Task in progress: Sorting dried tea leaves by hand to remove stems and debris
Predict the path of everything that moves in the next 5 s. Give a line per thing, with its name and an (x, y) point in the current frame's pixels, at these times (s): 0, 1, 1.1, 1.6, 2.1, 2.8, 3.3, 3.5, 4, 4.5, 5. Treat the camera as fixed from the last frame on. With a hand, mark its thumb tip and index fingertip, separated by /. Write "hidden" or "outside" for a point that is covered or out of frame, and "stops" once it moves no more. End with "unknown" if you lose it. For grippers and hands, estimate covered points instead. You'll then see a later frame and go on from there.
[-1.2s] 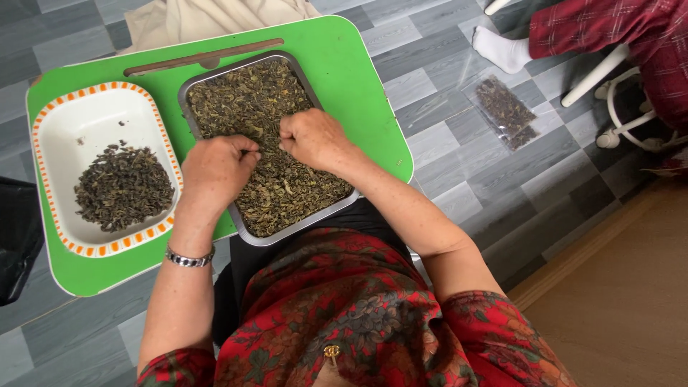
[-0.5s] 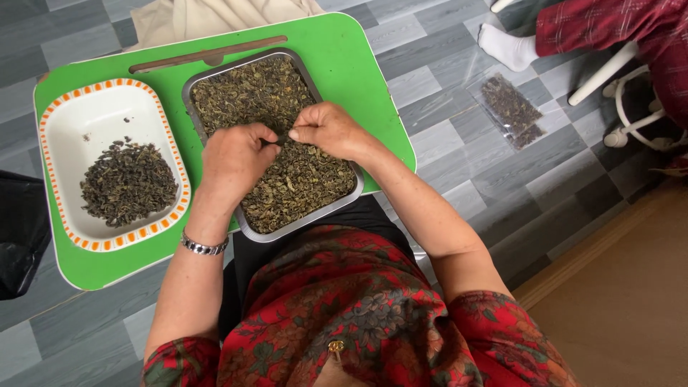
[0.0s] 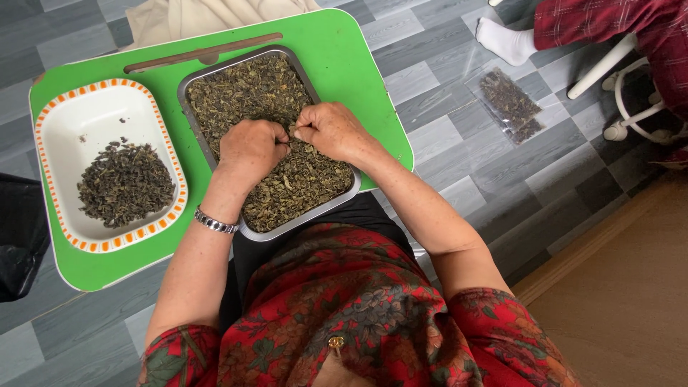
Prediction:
small bunch of dark tea leaves: hidden hidden (216, 147) (194, 152) hidden hidden hidden hidden hidden (218, 155) hidden
left hand: (285, 149)/(287, 142) (228, 122)/(237, 126) (216, 125)/(227, 126) (194, 135)/(204, 128) (206, 131)/(213, 126) (233, 164)/(233, 154) (257, 163)/(258, 155) (257, 166)/(255, 157) (247, 146)/(253, 144) (211, 134)/(227, 133) (224, 131)/(234, 136)
right hand: (299, 129)/(296, 132) (300, 153)/(291, 150) (297, 152)/(287, 150) (288, 142)/(281, 149) (244, 166)/(248, 172) (272, 136)/(271, 147) (283, 131)/(280, 144) (282, 131)/(277, 143) (288, 127)/(286, 136) (264, 146)/(260, 145) (258, 134)/(261, 139)

